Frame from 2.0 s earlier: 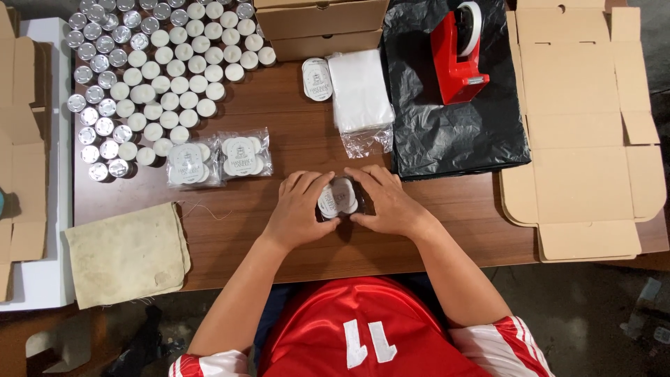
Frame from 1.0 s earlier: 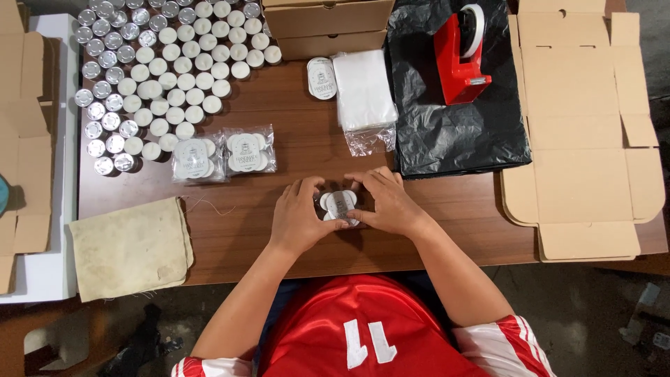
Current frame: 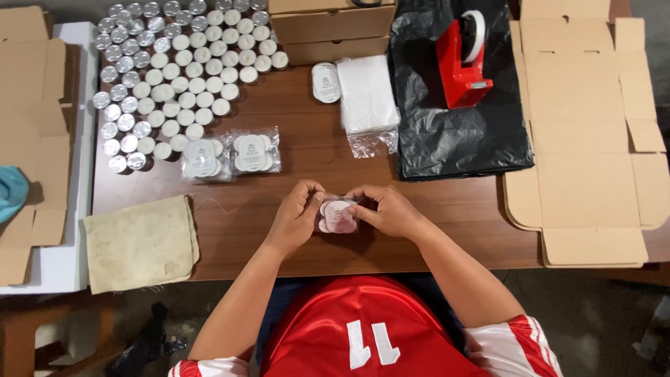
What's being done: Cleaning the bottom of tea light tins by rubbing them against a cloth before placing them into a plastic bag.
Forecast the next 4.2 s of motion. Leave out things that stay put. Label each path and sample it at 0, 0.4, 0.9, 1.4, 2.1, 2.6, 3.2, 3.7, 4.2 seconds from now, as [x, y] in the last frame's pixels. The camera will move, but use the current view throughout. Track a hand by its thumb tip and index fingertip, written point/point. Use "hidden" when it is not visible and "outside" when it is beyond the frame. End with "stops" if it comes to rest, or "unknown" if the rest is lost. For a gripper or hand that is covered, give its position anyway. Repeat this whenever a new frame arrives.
clear bag of tea lights with label: [338, 216] [289, 158] [254, 147] [241, 146] stops
folded beige cloth: [141, 243] [141, 243] [141, 243] [141, 243] [141, 243] [141, 243] [153, 241] [167, 244] [300, 233]
left hand: [321, 195]/[327, 196] [208, 165]/[202, 159] [236, 172]/[201, 151] [234, 181]/[201, 143] [242, 187]/[212, 150] [337, 180]/[338, 176] [151, 223]/[142, 199] [172, 222]/[175, 205] [259, 252]/[259, 236]
right hand: [349, 209]/[345, 199] [301, 148]/[300, 135] [257, 137]/[272, 108] [242, 155]/[255, 120] [308, 173]/[315, 138] [353, 170]/[348, 170] [334, 190]/[331, 186] [323, 213]/[320, 194] [328, 231]/[319, 235]

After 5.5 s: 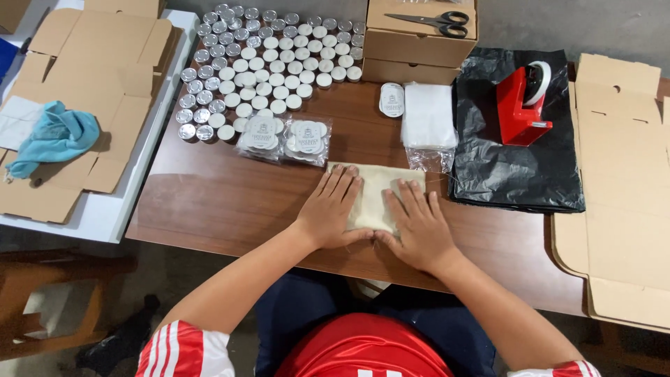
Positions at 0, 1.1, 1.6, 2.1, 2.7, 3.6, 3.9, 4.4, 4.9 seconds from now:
tea light in silver tin: [354, 73] [352, 70] [371, 130] [368, 193] [361, 204] [366, 202] [363, 205] [361, 210] [375, 197]
left hand: [373, 239]/[358, 179] [361, 200]/[360, 192] [360, 204]/[363, 187] [358, 229]/[365, 158] [359, 235]/[369, 155] [358, 237]/[369, 156] [359, 236]/[368, 156] [357, 240]/[367, 157] [364, 240]/[369, 168]
right hand: [372, 232]/[387, 193] [356, 104]/[347, 73] [370, 129]/[370, 127] [367, 202]/[365, 184] [358, 211]/[357, 196] [360, 211]/[357, 180] [354, 215]/[350, 181] [360, 221]/[353, 198] [368, 205]/[368, 187]

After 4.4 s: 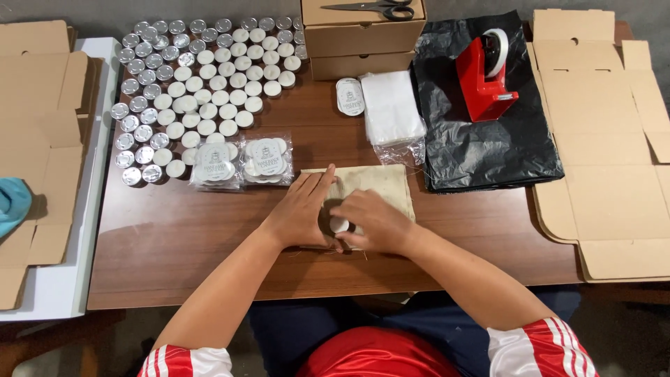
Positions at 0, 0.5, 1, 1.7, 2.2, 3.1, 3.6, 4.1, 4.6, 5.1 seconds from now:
tea light in silver tin: [339, 223] [351, 206] [353, 194] [355, 196] [356, 186] [351, 199] [356, 187] [349, 202] [346, 219] [346, 216]
left hand: [341, 257]/[334, 168] [349, 255]/[338, 178] [351, 246]/[339, 177] [348, 255]/[338, 178] stops
right hand: [341, 235]/[329, 211] [346, 217]/[343, 197] [346, 202]/[347, 185] [351, 204]/[347, 188] [351, 194]/[352, 178] [343, 210]/[343, 193] [355, 201]/[355, 181] [346, 211]/[346, 193] [345, 232]/[344, 211] [344, 224]/[340, 210]

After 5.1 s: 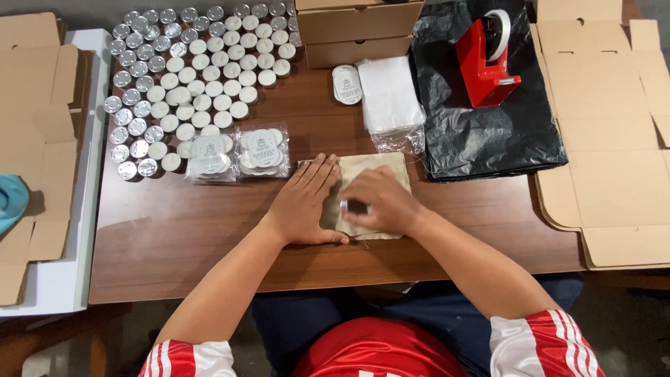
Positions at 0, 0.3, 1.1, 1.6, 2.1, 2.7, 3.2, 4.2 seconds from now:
tea light in silver tin: [344, 207] [344, 212] [351, 180] [350, 177] [352, 179] [349, 179] [353, 196] [348, 178]
right hand: [342, 216]/[338, 201] [341, 223]/[337, 207] [348, 188]/[347, 171] [344, 191]/[346, 168] [351, 185]/[350, 168] [347, 186]/[348, 171] [348, 209]/[350, 192] [345, 193]/[347, 169]

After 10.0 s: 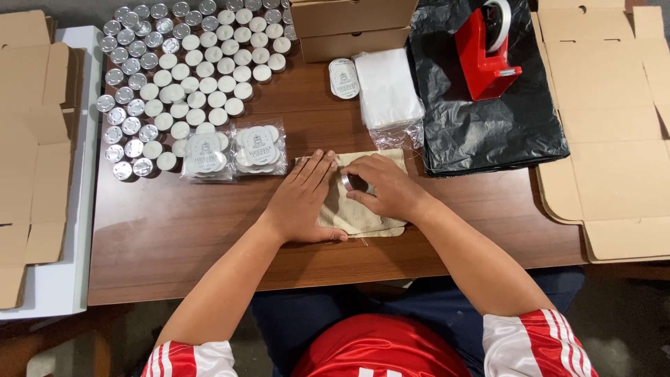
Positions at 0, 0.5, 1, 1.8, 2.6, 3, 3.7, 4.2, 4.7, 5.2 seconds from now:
tea light in silver tin: [347, 182] [352, 180] [358, 182] [401, 176] [460, 200] [533, 176] [519, 178] stops
left hand: [346, 244]/[334, 166] [346, 244]/[335, 165] [345, 246]/[334, 165] [346, 246]/[336, 166] [344, 242]/[337, 165] [345, 242]/[338, 165] [351, 257]/[343, 178] [296, 183]/[288, 184] [244, 75]/[235, 74] [265, 76]/[255, 69]
right hand: [344, 195]/[344, 174] [344, 194]/[345, 170] [350, 188]/[358, 173] [405, 187]/[392, 167] [450, 206]/[459, 189] [526, 187]/[530, 181] [336, 132]/[327, 111] [300, 148]/[301, 134] [341, 202]/[324, 184] [328, 208]/[326, 181]

